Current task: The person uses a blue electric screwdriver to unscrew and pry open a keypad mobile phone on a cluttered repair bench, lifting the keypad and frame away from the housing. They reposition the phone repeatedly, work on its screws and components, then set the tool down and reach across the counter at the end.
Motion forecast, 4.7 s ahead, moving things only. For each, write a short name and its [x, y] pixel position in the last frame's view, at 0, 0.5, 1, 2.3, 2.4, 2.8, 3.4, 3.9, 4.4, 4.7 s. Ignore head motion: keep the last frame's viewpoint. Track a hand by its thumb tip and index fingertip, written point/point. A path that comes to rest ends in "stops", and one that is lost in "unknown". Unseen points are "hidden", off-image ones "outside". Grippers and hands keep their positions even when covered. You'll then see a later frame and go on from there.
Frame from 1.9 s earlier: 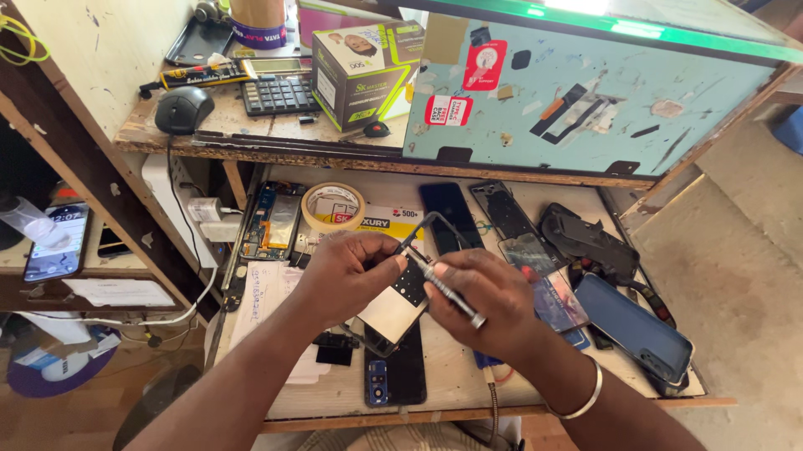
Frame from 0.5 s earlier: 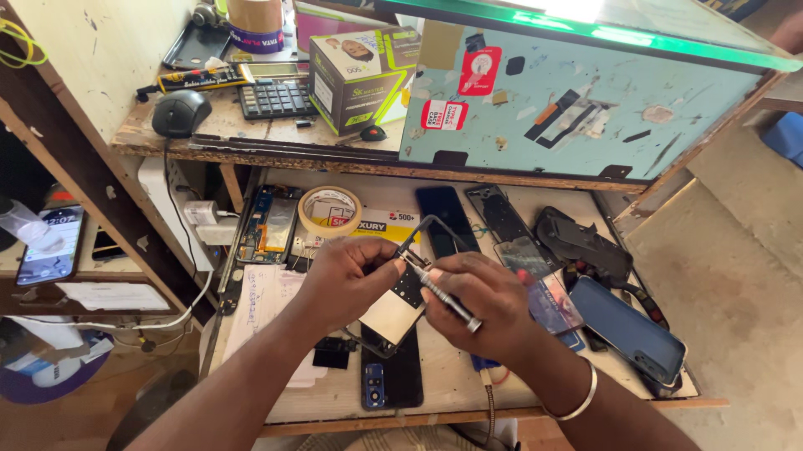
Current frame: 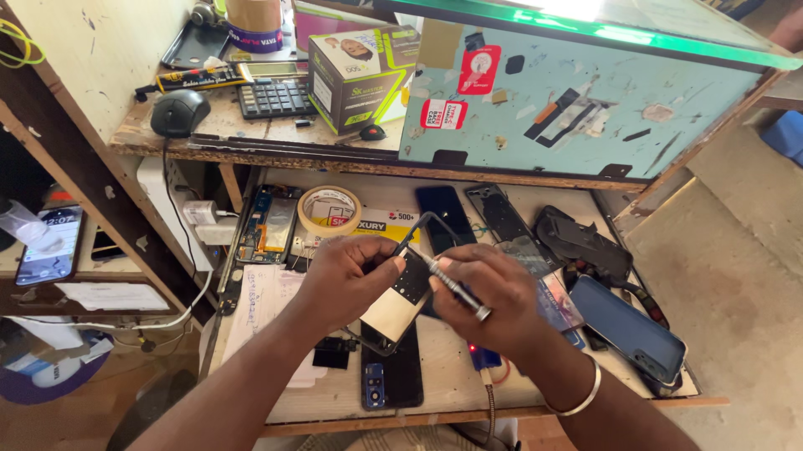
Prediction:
black phone frame with silver plate: [400, 291] [401, 283] [401, 278] [404, 282] [402, 286] [402, 285] [405, 285] [388, 307] [386, 313] [382, 313]
small silver screwdriver: [452, 286] [446, 293] [451, 283] [451, 284] [443, 294] [458, 278] [478, 267] [466, 273] [460, 278] [451, 293]
left hand: [401, 263]/[408, 266] [400, 259]/[408, 261] [397, 258]/[405, 255] [401, 259]/[402, 262] [401, 259]/[403, 265] [401, 261]/[405, 260] [401, 261]/[406, 260] [403, 256]/[397, 262] [399, 257]/[397, 263] [397, 259]/[391, 265]
right hand: [433, 284]/[444, 267] [426, 289]/[436, 274] [432, 281]/[443, 261] [432, 279]/[445, 264] [425, 292]/[435, 274] [440, 276]/[451, 260] [459, 261]/[471, 241] [443, 272]/[445, 246] [434, 273]/[435, 248] [428, 288]/[424, 266]

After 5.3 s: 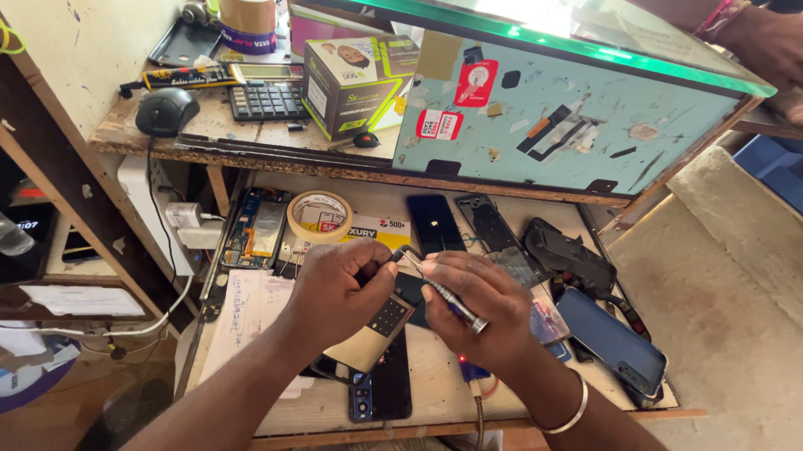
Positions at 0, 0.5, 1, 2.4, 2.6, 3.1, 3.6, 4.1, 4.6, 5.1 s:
black phone frame with silver plate: [378, 324] [379, 325] [378, 326] [359, 320] [344, 321] stops
small silver screwdriver: [448, 297] [447, 297] [450, 298] [452, 271] [418, 303] [391, 317] stops
bunch of rupee banknotes: hidden hidden hidden outside outside outside outside [373, 201] [361, 234] [375, 232]
left hand: [392, 268]/[385, 271] [391, 267]/[386, 272] [392, 267]/[386, 271] [371, 255]/[368, 254] [355, 250]/[349, 238] [350, 245]/[332, 230] [333, 220]/[325, 226] [339, 199]/[332, 211] [349, 228]/[354, 206] [357, 236]/[360, 213]
right hand: [429, 290]/[428, 268] [430, 290]/[430, 267] [431, 289]/[433, 268] [436, 272]/[438, 247] [399, 299]/[396, 274] [402, 334]/[383, 278] outside [363, 232]/[360, 213] [390, 247]/[380, 239] [388, 253]/[396, 222]

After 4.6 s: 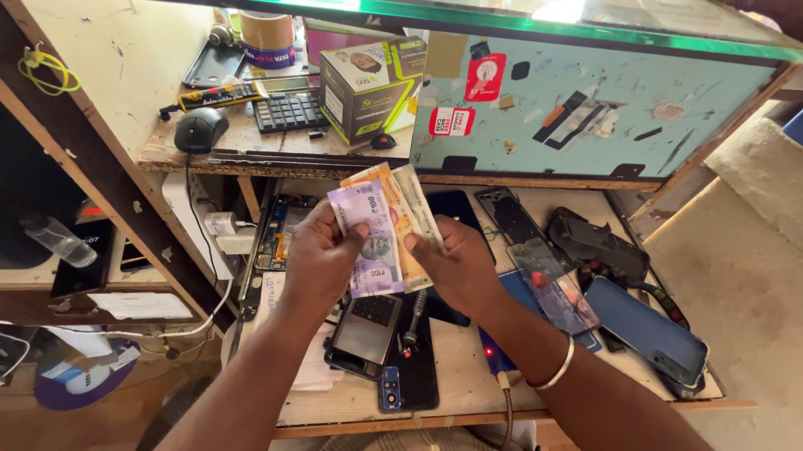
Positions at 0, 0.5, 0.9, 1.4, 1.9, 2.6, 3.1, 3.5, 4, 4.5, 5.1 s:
bunch of rupee banknotes: [383, 232] [395, 229] [390, 232] [380, 240] [412, 258] [396, 222] [17, 241] hidden hidden hidden hidden
blue corded soldering iron tool: [494, 350] [494, 350] [494, 350] [494, 350] [494, 350] [494, 350] [494, 350] [494, 350] [494, 350] [493, 327] [457, 319]
left hand: [368, 225]/[372, 204] [376, 233]/[378, 211] [375, 235]/[373, 211] [383, 235]/[376, 219] [379, 239]/[390, 234] [358, 219]/[358, 217] [7, 257]/outside [127, 213]/[119, 195] [158, 192]/[149, 187] [276, 323]/[253, 299] [454, 360]/[459, 343]
right hand: [408, 242]/[399, 235] [406, 247]/[413, 218] [429, 221]/[406, 223] [407, 246]/[391, 233] [424, 241]/[425, 234] [410, 252]/[429, 189] [394, 270]/[407, 208] [406, 247]/[423, 193] [414, 255]/[435, 207] [466, 299]/[489, 256] [474, 302]/[457, 265]

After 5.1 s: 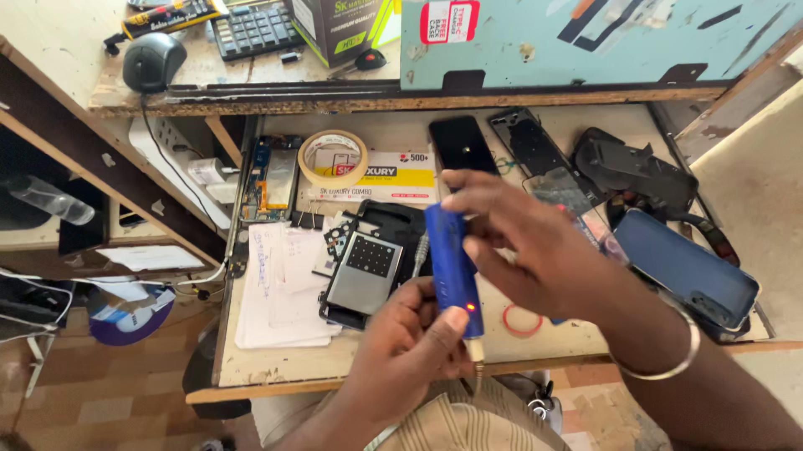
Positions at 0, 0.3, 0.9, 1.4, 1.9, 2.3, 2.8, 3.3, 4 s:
black phone frame with silver plate: [369, 266] [369, 266] [369, 266] [369, 266] [365, 266] [357, 277] [352, 282] stops
blue corded soldering iron tool: [454, 272] [479, 294] [541, 311] [499, 341] [479, 350] [470, 364] [479, 346] [487, 324] [495, 335]
left hand: [453, 314]/[461, 292] [486, 341]/[485, 319] [335, 305]/[308, 321] [317, 297]/[301, 303] [331, 306]/[307, 314] [320, 313]/[312, 292] [315, 317]/[297, 288] [312, 319]/[296, 291] [305, 319]/[298, 299]
right hand: [474, 251]/[454, 208] [456, 279]/[447, 242] [467, 308]/[489, 240] [435, 339]/[454, 281] [410, 355]/[419, 295] [389, 367]/[399, 309] [399, 354]/[403, 296] [410, 323]/[423, 273] [413, 334]/[426, 278]

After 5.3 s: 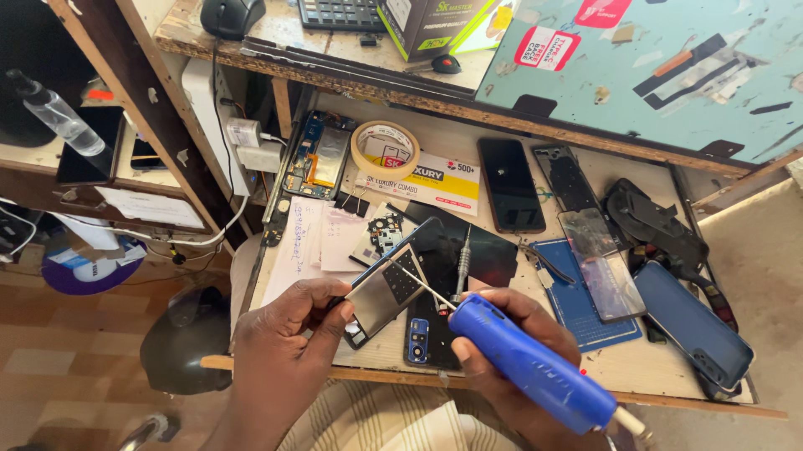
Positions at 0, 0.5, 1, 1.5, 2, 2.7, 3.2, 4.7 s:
black phone frame with silver plate: [393, 284] [393, 284] [392, 285] [391, 286] [392, 286] [394, 288] [389, 284] [351, 242]
blue corded soldering iron tool: [531, 363] [534, 356] [526, 360] [526, 358] [538, 340] [554, 323] [505, 376] [509, 281]
left hand: [349, 309]/[343, 289] [348, 309]/[342, 289] [349, 310]/[343, 290] [347, 308]/[341, 289] [346, 308]/[341, 291] [345, 308]/[338, 292] [347, 305]/[340, 287] [309, 292]/[301, 266]
right hand: [456, 348]/[475, 299] [462, 341]/[479, 294] [455, 345]/[473, 298] [455, 341]/[475, 294] [472, 321]/[494, 283] [491, 297]/[513, 284] [436, 359]/[460, 305] [517, 267]/[480, 235]

